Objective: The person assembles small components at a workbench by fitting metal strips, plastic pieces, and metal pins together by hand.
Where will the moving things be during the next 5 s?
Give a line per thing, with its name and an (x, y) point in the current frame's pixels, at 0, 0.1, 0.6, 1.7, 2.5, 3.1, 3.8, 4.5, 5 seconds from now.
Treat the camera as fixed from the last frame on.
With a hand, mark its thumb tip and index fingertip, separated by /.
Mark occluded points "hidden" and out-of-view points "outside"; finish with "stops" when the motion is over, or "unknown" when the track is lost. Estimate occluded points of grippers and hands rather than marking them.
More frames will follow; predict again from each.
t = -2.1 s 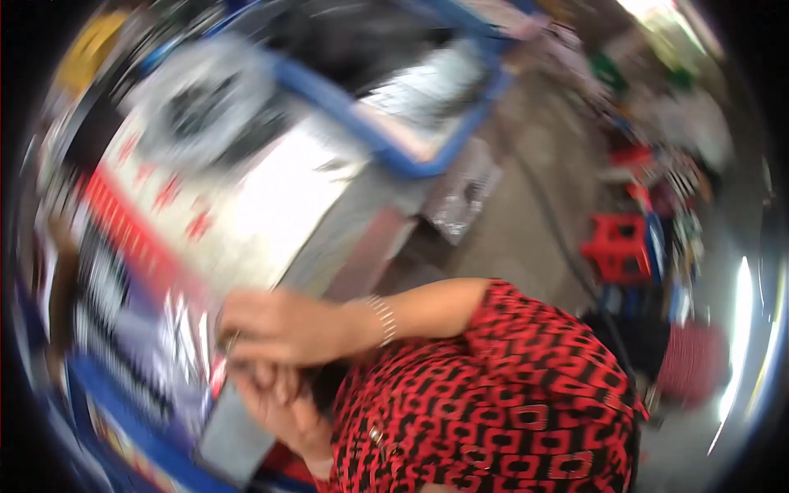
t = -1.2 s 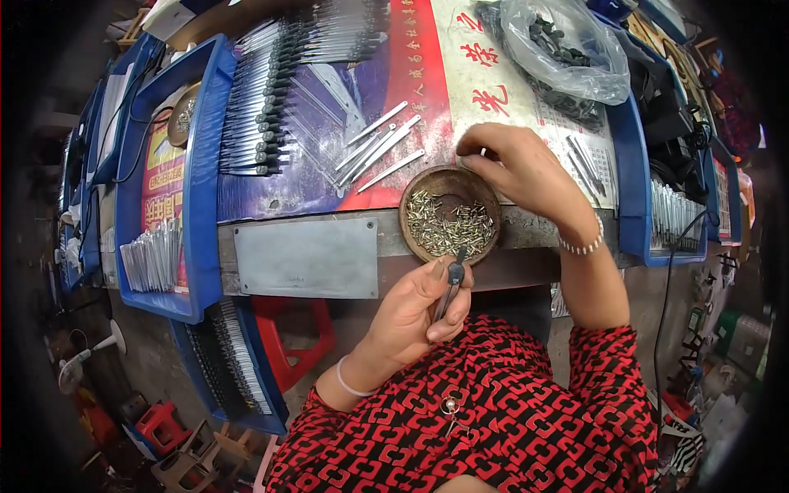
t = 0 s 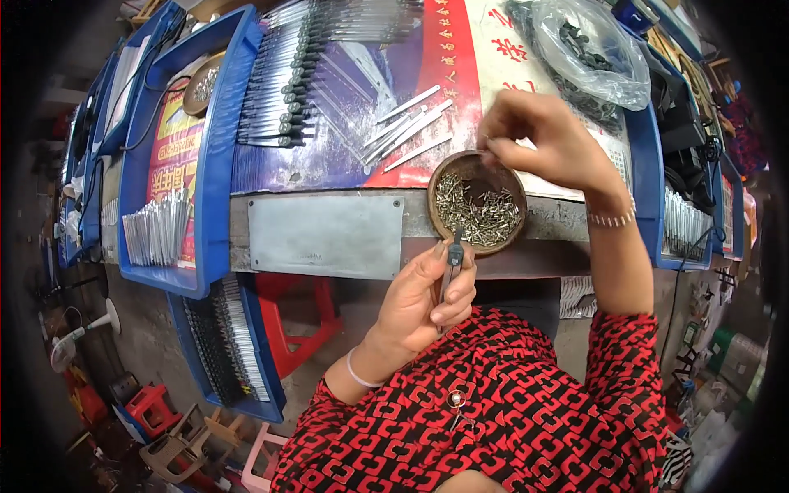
metal drawing compass with dark plastic head: (450, 269) (454, 266) (481, 265) (473, 287) (457, 274) (460, 278) (468, 276) (477, 285) (467, 286)
left hand: (437, 242)/(470, 262) (440, 239)/(471, 259) (463, 247)/(490, 259) (460, 269)/(487, 284) (441, 249)/(475, 266) (442, 250)/(472, 273) (451, 249)/(484, 256) (463, 257)/(493, 270) (451, 258)/(481, 276)
right hand: (499, 150)/(501, 143) (514, 187)/(510, 175) (500, 270)/(507, 257) (505, 198)/(503, 186) (499, 192)/(503, 178) (488, 191)/(494, 180) (493, 266)/(490, 239) (494, 246)/(482, 259) (482, 249)/(473, 248)

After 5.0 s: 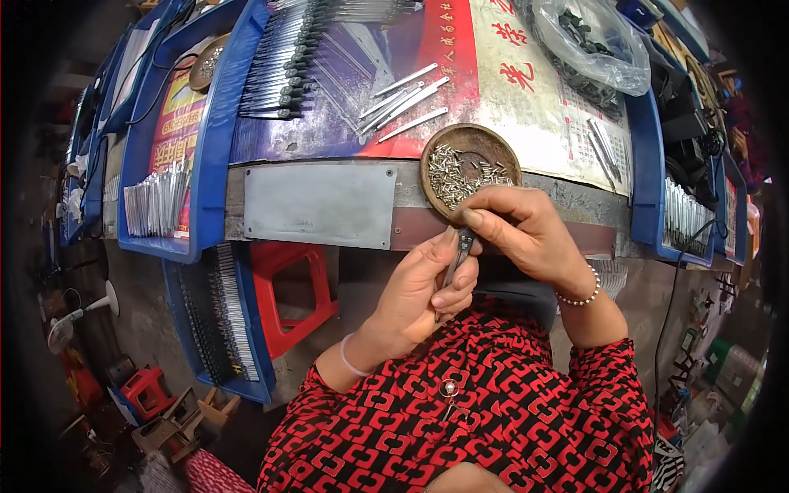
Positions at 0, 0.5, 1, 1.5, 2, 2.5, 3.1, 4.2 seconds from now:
metal drawing compass with dark plastic head: (457, 259) (427, 275) (362, 36) (370, 24) stops
flat silver metal strip: (406, 80) (406, 80) (406, 80) (406, 80) hidden hidden (402, 221) (472, 240)
pointed silver metal compass leg: (600, 159) (600, 159) (600, 159) (600, 159) (600, 159) (600, 159) (593, 131) (539, 249)
left hand: (441, 229)/(472, 249) (427, 232)/(452, 216) (310, 190)/(298, 158) (327, 189)/(313, 157) (417, 70)/(420, 55) (397, 60)/(403, 45) (398, 233)/(414, 206) (472, 246)/(479, 232)
right hand: (473, 219)/(464, 220) (464, 267)/(463, 251) (391, 36)/(393, 33) (401, 32)/(402, 20) (530, 227)/(532, 207) (550, 241)/(555, 226) (596, 157)/(597, 150) (542, 247)/(531, 230)

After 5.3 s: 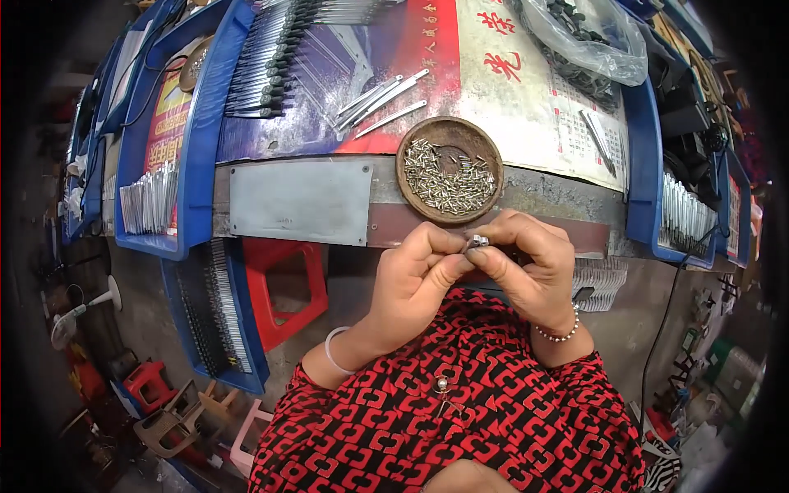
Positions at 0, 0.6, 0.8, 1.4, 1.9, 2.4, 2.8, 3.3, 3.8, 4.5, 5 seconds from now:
flat silver metal strip: (470, 245) (460, 274) (457, 264) (444, 274) (420, 279) (407, 269) (417, 266) (426, 275) (420, 271) (433, 277) (445, 281)
pointed silver metal compass leg: (480, 243) (465, 276) (461, 268) (450, 279) (427, 285) (415, 275) (426, 271) (437, 282) (431, 278) (443, 284) (454, 287)
clear plastic bag of dark plastic pieces: (584, 32) (584, 32) (584, 32) (584, 32) (584, 32) (584, 26) (603, 32) (603, 36) (583, 26) stops
left hand: (465, 257)/(463, 252) (455, 236)/(472, 249) (448, 211)/(485, 232) (436, 246)/(467, 273) (411, 249)/(440, 272) (400, 240)/(424, 265) (414, 239)/(435, 265) (427, 248)/(447, 273) (421, 246)/(441, 269) (435, 253)/(455, 277) (448, 259)/(464, 280)
right hand: (475, 256)/(478, 240) (470, 231)/(477, 240) (476, 218)/(482, 232) (522, 106)/(523, 105) (583, 18)/(587, 17) outside (640, 2)/(650, 4) (630, 3)/(647, 12) (573, 8)/(581, 3) (562, 7)/(567, 6) (507, 41)/(514, 38)

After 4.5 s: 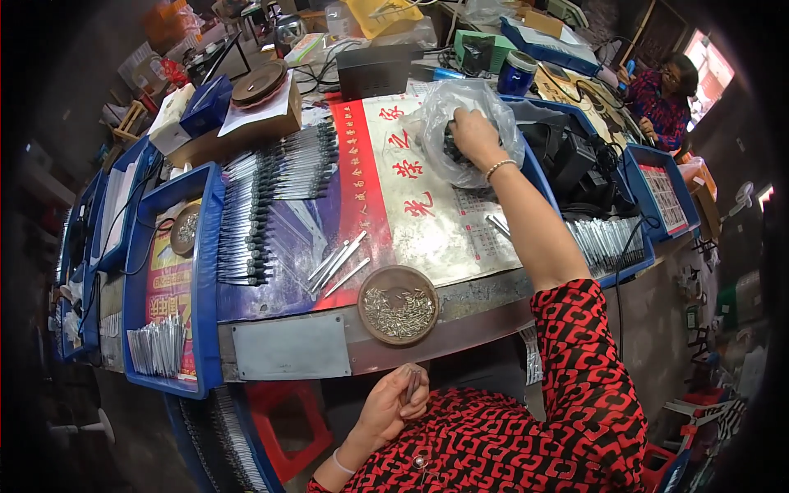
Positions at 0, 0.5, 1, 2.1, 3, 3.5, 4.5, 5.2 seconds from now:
flat silver metal strip: (409, 386) (419, 386) (417, 384) (411, 380) (415, 383) (414, 379) (400, 364) (384, 366)
pointed silver metal compass leg: (415, 387) (425, 386) (423, 385) (417, 378) (420, 381) (419, 377) (406, 363) (389, 365)
handful of dark plastic pieces: hidden (417, 180) (429, 220) stops
dark plastic compass head: hidden hidden (421, 251) (426, 342) (424, 361) (420, 356) (404, 345) (389, 344)
left hand: (404, 367)/(424, 380) (415, 369)/(432, 380) (411, 366)/(430, 380) (401, 355)/(428, 368) (401, 355)/(427, 366) (398, 353)/(422, 364) (383, 346)/(409, 353) (366, 346)/(391, 353)
right hand: (455, 125)/(459, 121) (416, 186)/(421, 179) (451, 201)/(452, 187) (427, 323)/(412, 329) (418, 344)/(409, 351) (413, 338)/(403, 346) (397, 327)/(387, 333) (407, 293)/(410, 283)

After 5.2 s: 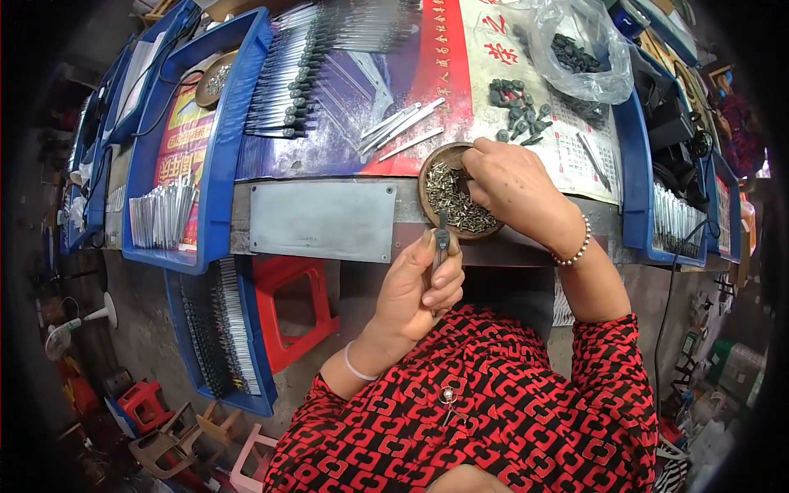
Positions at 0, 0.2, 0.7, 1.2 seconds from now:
dark plastic compass head: (443, 237) (441, 236) (452, 236) (459, 236)
left hand: (421, 231)/(450, 247) (421, 232)/(452, 245) (433, 232)/(460, 245) (442, 238)/(467, 242)
right hand: (477, 182)/(484, 172) (476, 184)/(479, 171) (469, 246)/(475, 243) (465, 247)/(458, 234)

